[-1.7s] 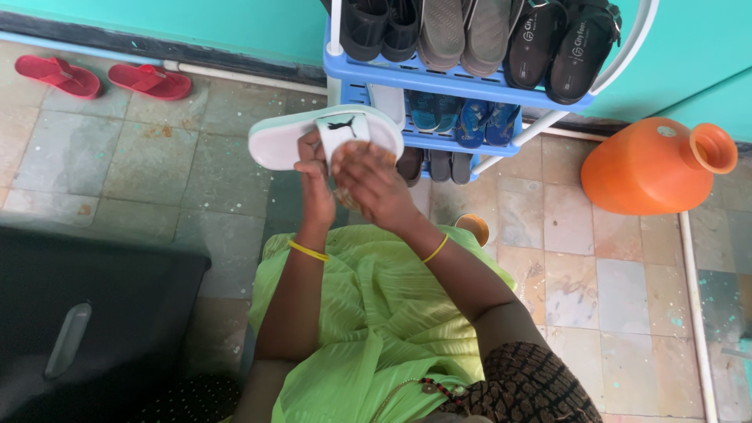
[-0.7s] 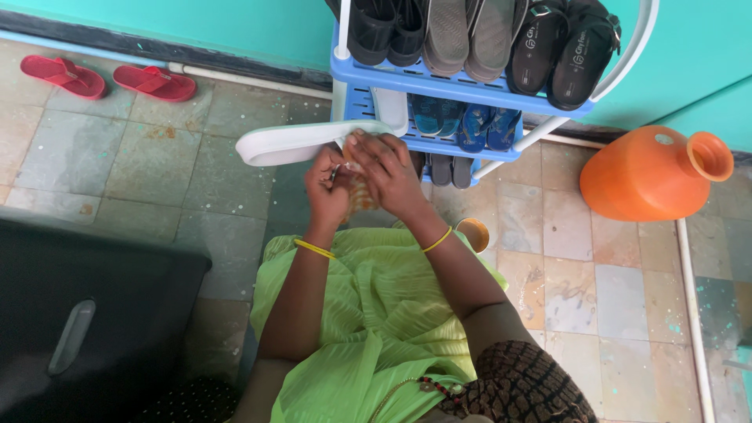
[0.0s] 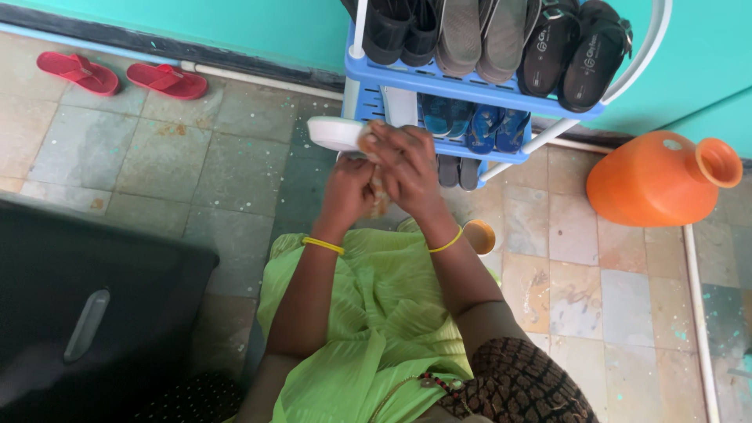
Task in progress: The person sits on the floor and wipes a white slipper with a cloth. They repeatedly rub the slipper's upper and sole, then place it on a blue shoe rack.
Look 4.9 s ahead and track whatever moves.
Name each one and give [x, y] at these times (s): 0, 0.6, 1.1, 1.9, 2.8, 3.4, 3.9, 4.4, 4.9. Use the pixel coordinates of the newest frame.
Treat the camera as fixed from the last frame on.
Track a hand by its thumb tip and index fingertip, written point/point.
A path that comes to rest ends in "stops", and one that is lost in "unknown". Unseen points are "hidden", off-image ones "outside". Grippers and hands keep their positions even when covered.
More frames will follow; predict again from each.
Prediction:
white slipper: [347, 135] [305, 131] [302, 136] [353, 135] [368, 160] [371, 148] [387, 156] [380, 152] [374, 143]
orange checked cloth: [377, 182] [379, 186] [358, 174] [397, 178] [423, 183] [420, 197] [428, 190] [414, 176] [389, 201]
left hand: [366, 182]/[374, 169] [328, 169]/[334, 162] [336, 159]/[326, 155] [357, 164]/[343, 138] [372, 188]/[353, 135] [377, 174]/[341, 127] [402, 196]/[362, 137] [401, 191]/[359, 143] [384, 183]/[359, 134]
right hand: [378, 155]/[374, 137] [391, 163]/[375, 140] [366, 148]/[352, 120] [423, 132]/[431, 109] [418, 148]/[408, 120] [430, 165]/[423, 145] [455, 150]/[453, 136] [426, 162]/[429, 133] [401, 195]/[388, 182]

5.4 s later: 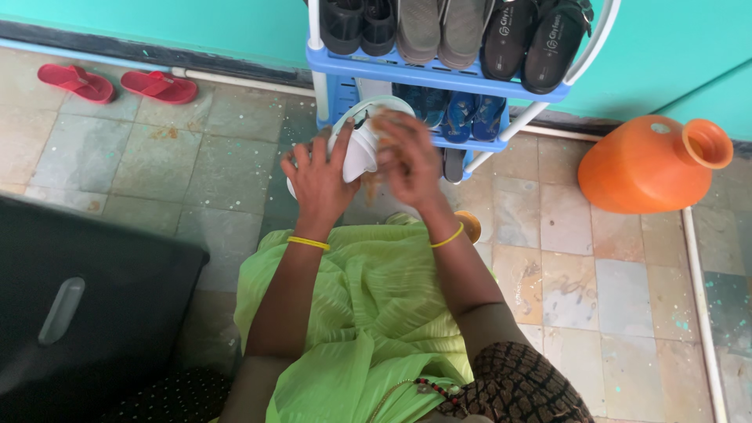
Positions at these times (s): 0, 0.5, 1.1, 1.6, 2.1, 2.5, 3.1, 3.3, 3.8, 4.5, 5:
white slipper: [355, 147] [350, 137] [353, 140] [353, 139] [347, 130] [351, 144] [345, 148] [346, 146] [345, 147] [353, 137] [349, 144]
orange checked cloth: [376, 159] [353, 145] [386, 176] [389, 181] [410, 182] [386, 152] [396, 180] [380, 165] [393, 201] [421, 165] [403, 131]
left hand: [356, 176]/[348, 124] [358, 173]/[334, 119] [348, 171]/[340, 121] [348, 171]/[339, 123] [339, 162]/[331, 123] [348, 176]/[357, 141] [337, 156]/[358, 146] [335, 155]/[349, 145] [331, 154]/[339, 136] [353, 172]/[315, 121] [353, 173]/[332, 128]
right hand: [395, 156]/[386, 122] [355, 172]/[350, 145] [408, 149]/[403, 138] [396, 148]/[378, 132] [421, 144]/[413, 136] [397, 151]/[383, 132] [413, 152]/[406, 140] [379, 165]/[368, 149] [379, 184]/[361, 173] [480, 104]/[477, 94] [401, 137]/[431, 92]

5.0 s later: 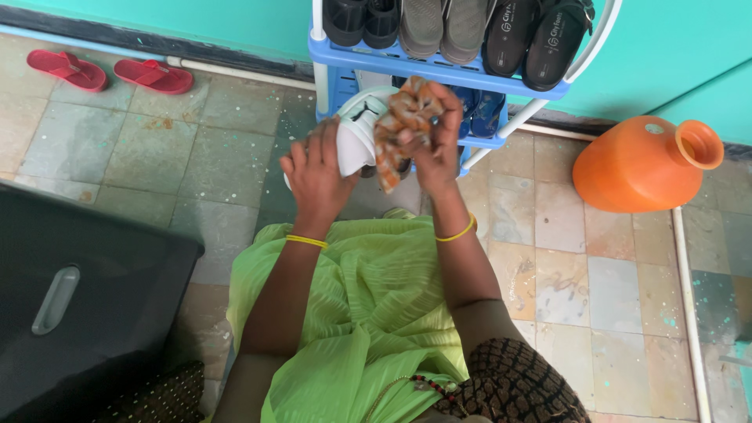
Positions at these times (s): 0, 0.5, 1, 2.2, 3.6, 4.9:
white slipper: [350, 136] [348, 133] [335, 115] [342, 116] [425, 134] [476, 162]
orange checked cloth: [405, 123] [371, 127] [395, 135] [386, 129] [452, 249] [460, 241]
left hand: [353, 165]/[333, 119] [349, 157]/[330, 116] [351, 156]/[295, 111] [357, 160]/[303, 113] [432, 177]/[396, 122] [468, 190]/[467, 138]
right hand: [403, 130]/[435, 84] [360, 142]/[379, 116] [393, 141]/[432, 115] [401, 136]/[386, 117] [454, 212]/[459, 206] [460, 200]/[466, 194]

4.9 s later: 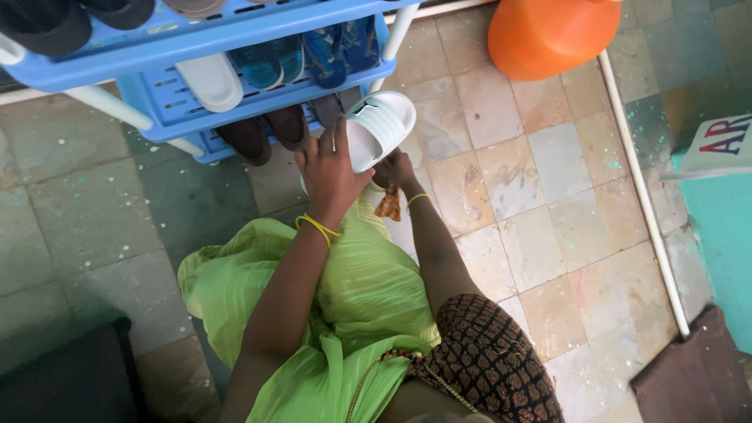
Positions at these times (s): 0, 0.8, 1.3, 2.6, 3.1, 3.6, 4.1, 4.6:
white slipper: [364, 139] [370, 135] [368, 136] [237, 166] [230, 160] [208, 180] [202, 193] [157, 196]
orange checked cloth: [389, 202] [387, 204] [394, 209] [350, 198] [185, 226] [258, 230] [278, 253] [290, 211]
left hand: [369, 171]/[341, 115] [374, 170]/[344, 112] [374, 175]/[332, 122] [276, 201]/[169, 177] [233, 203]/[181, 208] [225, 219]/[146, 199] [230, 213]/[149, 210] [200, 220]/[76, 222]
right hand: [374, 157]/[379, 146] [368, 158]/[375, 148] [374, 168]/[390, 151] [370, 180]/[366, 172] [193, 240]/[165, 182] [286, 218]/[252, 210] [250, 212]/[184, 204] [292, 206]/[264, 198]

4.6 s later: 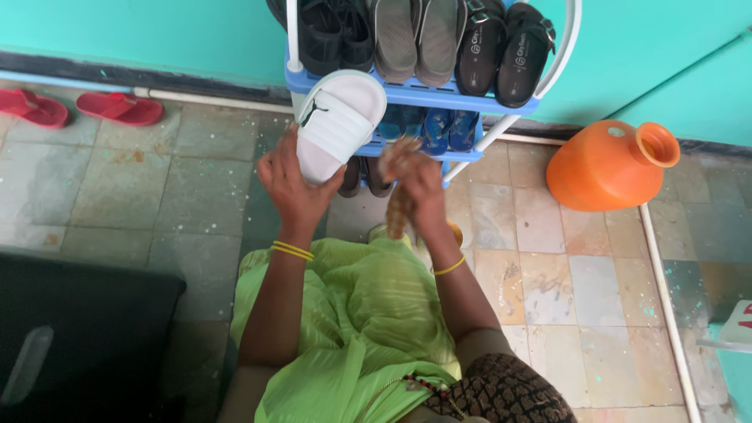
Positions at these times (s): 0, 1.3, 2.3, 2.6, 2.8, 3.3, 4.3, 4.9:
white slipper: [335, 132] [321, 162] [318, 163] [320, 165] [336, 170] [346, 187] [335, 159] [314, 137]
orange checked cloth: [398, 179] [344, 141] [351, 118] [344, 167] [367, 184] [383, 173] [349, 202] [341, 222]
left hand: [344, 161]/[293, 125] [290, 154]/[292, 140] [283, 159]/[279, 134] [285, 159]/[286, 138] [301, 160]/[313, 139] [320, 166]/[334, 153] [299, 157]/[299, 130] [290, 152]/[271, 123]
right hand: [397, 180]/[390, 160] [351, 171]/[329, 150] [350, 145]/[331, 113] [347, 167]/[344, 136] [378, 160]/[366, 134] [371, 156]/[356, 147] [352, 177]/[359, 185] [335, 196]/[353, 180]

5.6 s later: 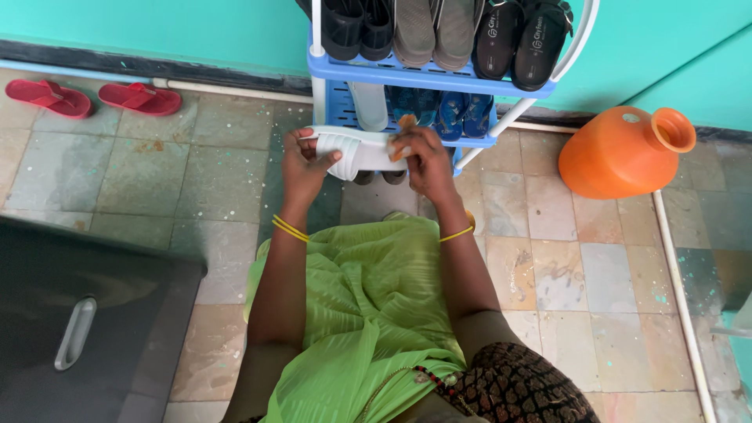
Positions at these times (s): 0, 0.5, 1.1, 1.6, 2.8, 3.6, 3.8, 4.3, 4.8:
white slipper: [356, 150] [356, 153] [366, 153] [361, 127] [364, 155] [353, 141] [347, 137] [344, 140] [347, 144]
orange checked cloth: [402, 141] [398, 193] [382, 184] [369, 177] [395, 169] [395, 169] [382, 196] [396, 175] [401, 171]
left hand: [339, 151]/[312, 132] [342, 144]/[322, 127] [337, 140]/[346, 123] [295, 138]/[310, 110] [343, 146]/[329, 123] [328, 141]/[306, 116] [320, 140]/[293, 116] [313, 141]/[292, 117] [314, 143]/[295, 119]
right hand: [411, 155]/[396, 145] [403, 156]/[394, 130] [369, 151]/[354, 139] [368, 181]/[350, 169] [400, 134]/[409, 140] [400, 142]/[402, 136] [381, 161]/[380, 152] [404, 140]/[406, 137] [417, 134]/[421, 131]

